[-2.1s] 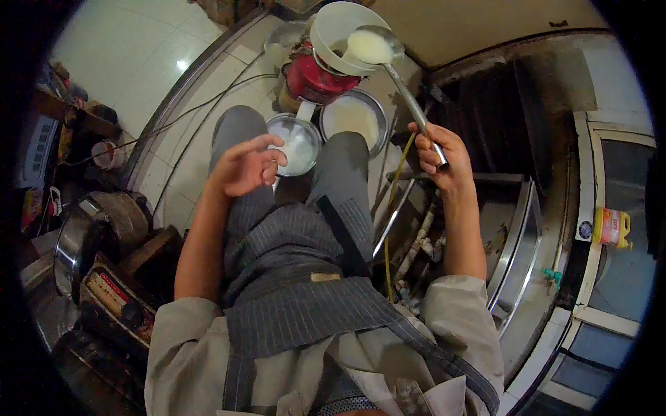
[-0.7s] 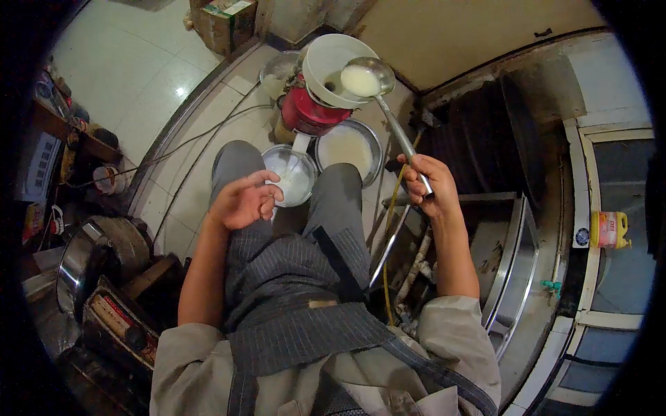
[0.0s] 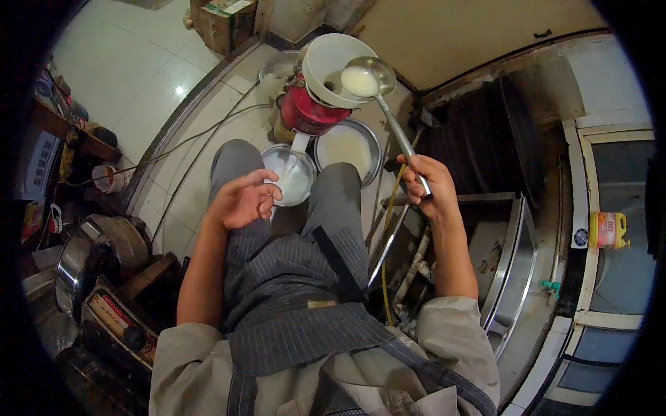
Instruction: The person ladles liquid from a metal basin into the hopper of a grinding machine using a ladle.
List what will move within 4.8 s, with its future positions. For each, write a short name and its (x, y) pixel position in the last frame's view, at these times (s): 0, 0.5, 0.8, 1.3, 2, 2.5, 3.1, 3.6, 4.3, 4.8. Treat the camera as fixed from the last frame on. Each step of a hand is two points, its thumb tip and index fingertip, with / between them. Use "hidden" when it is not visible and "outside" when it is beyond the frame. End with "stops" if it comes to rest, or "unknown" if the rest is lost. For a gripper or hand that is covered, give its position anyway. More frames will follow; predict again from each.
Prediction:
long-handled metal ladle: (383, 105) (383, 105) (384, 105) (384, 104) (383, 104) (384, 105) (387, 103) (390, 103) (373, 172) (353, 174)
left hand: (250, 176)/(275, 178) (251, 176)/(275, 177) (250, 176)/(275, 177) (251, 176)/(276, 177) (250, 174)/(275, 177) (250, 174)/(276, 177) (255, 172)/(277, 178) (257, 172)/(278, 178) (260, 168)/(281, 173) (259, 166)/(282, 170)
right hand: (414, 157)/(403, 160) (413, 157)/(402, 161) (412, 157)/(402, 161) (412, 156)/(401, 160) (406, 158)/(398, 161) (405, 158)/(397, 163) (401, 162)/(397, 166) (395, 182)/(399, 170) (363, 196)/(368, 197) (349, 195)/(349, 200)

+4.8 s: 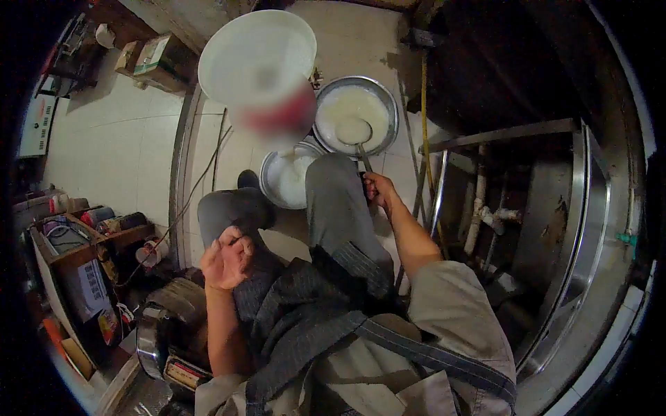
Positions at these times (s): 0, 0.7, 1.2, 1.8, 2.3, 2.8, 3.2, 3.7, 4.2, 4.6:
long-handled metal ladle: (361, 149) (392, 131) (364, 68) (276, 104) (273, 101) (277, 100) (280, 97) stops
left hand: (213, 239)/(236, 231) (216, 245)/(237, 236) (211, 252)/(233, 247) stops
right hand: (366, 175)/(368, 180) (414, 174)/(407, 178) (454, 137)/(431, 150) (361, 163)/(350, 171) (361, 167)/(353, 172) (360, 168)/(355, 172) stops

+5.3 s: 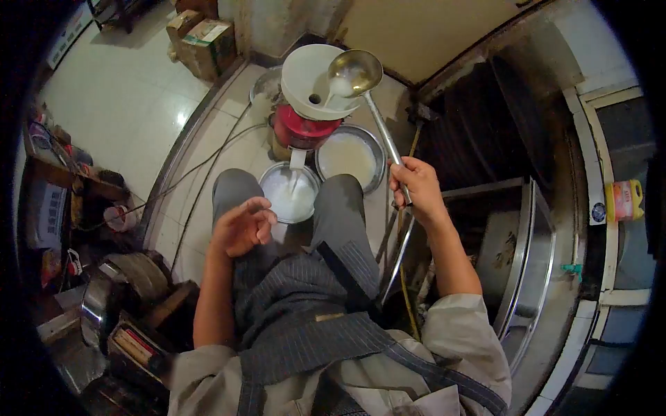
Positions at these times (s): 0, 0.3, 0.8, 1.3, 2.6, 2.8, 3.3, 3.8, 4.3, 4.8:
long-handled metal ladle: (373, 105) (374, 104) (394, 108) (377, 176) (391, 165) (412, 155) (422, 108) (372, 109) stops
left hand: (244, 204)/(267, 205) (245, 201)/(269, 204) (249, 200)/(273, 202) (247, 203)/(268, 203) (265, 208)/(281, 205) (258, 202)/(278, 204) (258, 210)/(272, 205) (247, 205)/(268, 204) (245, 207)/(268, 205) (242, 207)/(267, 205)
right hand: (394, 166)/(388, 168) (388, 173)/(388, 176) (393, 185)/(394, 175) (371, 200)/(374, 200) (397, 193)/(392, 197) (422, 182)/(414, 187) (456, 147)/(442, 155) (409, 153)/(397, 161) (404, 158)/(393, 165) (404, 158)/(393, 165)

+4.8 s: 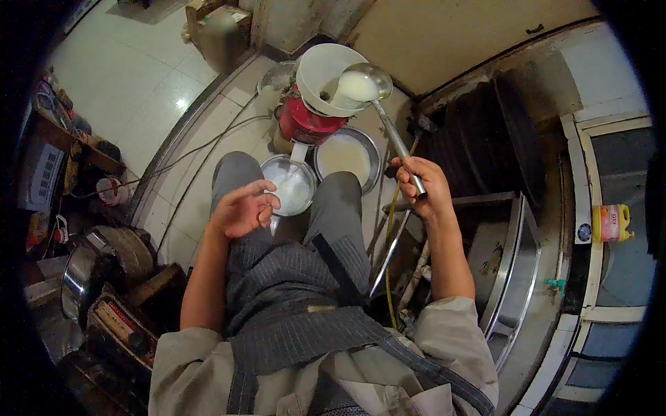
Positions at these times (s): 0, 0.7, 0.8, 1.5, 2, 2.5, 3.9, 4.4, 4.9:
long-handled metal ladle: (381, 111) (381, 111) (381, 111) (381, 110) (381, 107) (380, 105) (382, 158) (358, 180) (355, 181)
left hand: (249, 186)/(273, 188) (251, 185)/(274, 187) (252, 185)/(274, 187) (251, 185)/(274, 188) (251, 184)/(275, 187) (252, 183)/(274, 187) (261, 179)/(280, 185) (270, 179)/(286, 186) (279, 189)/(289, 193)
right hand: (409, 157)/(398, 163) (407, 158)/(398, 163) (407, 158)/(397, 164) (402, 158)/(395, 163) (401, 156)/(393, 161) (397, 156)/(395, 166) (372, 185)/(372, 187) (347, 214)/(351, 215) (350, 205)/(354, 207)

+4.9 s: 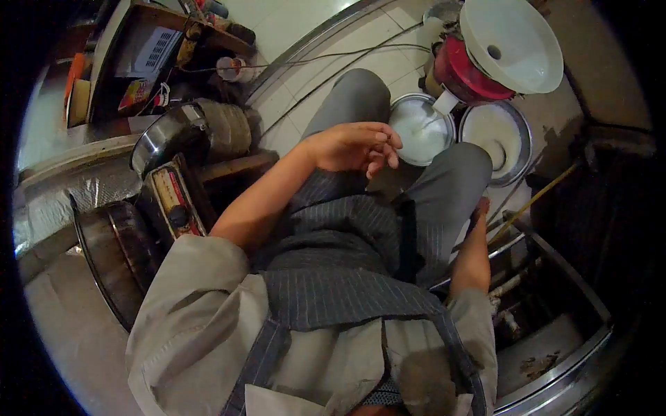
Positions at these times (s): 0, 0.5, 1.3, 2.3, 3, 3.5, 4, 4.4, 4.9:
long-handled metal ladle: (493, 166) (496, 149) (496, 149) (496, 149) (496, 149) (496, 149) (483, 155) (496, 157) (503, 165)
left hand: (383, 135)/(398, 145) (379, 146)/(391, 154) (345, 153)/(354, 154) (370, 167)/(384, 155) (385, 189)/(393, 182) (408, 186)/(418, 190) (399, 142)/(410, 157) (412, 139)/(418, 156) (404, 134)/(415, 149)

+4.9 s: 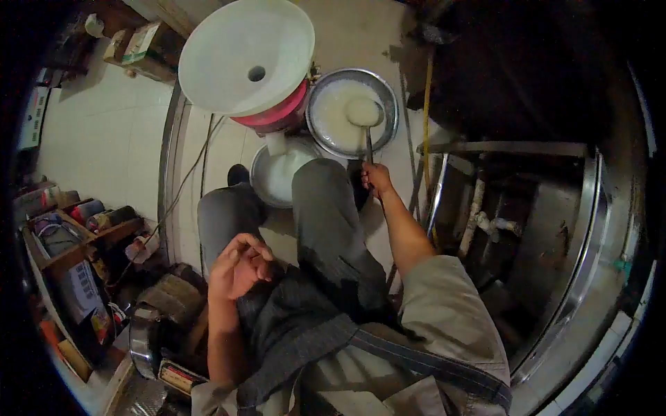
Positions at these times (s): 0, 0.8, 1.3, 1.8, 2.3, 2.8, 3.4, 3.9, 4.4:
long-handled metal ladle: (367, 132) (392, 150) (375, 82) (288, 114) stops
left hand: (232, 250)/(254, 243) (217, 269)/(237, 259) (211, 272)/(230, 261) (191, 274)/(207, 260) stops
right hand: (363, 162)/(365, 169) (412, 193)/(410, 199) (442, 216)/(418, 214) (337, 243)/(336, 246) (336, 245)/(340, 244) (340, 239)/(346, 243) (338, 238)/(353, 250) (340, 234)/(355, 249) (336, 230)/(348, 245)

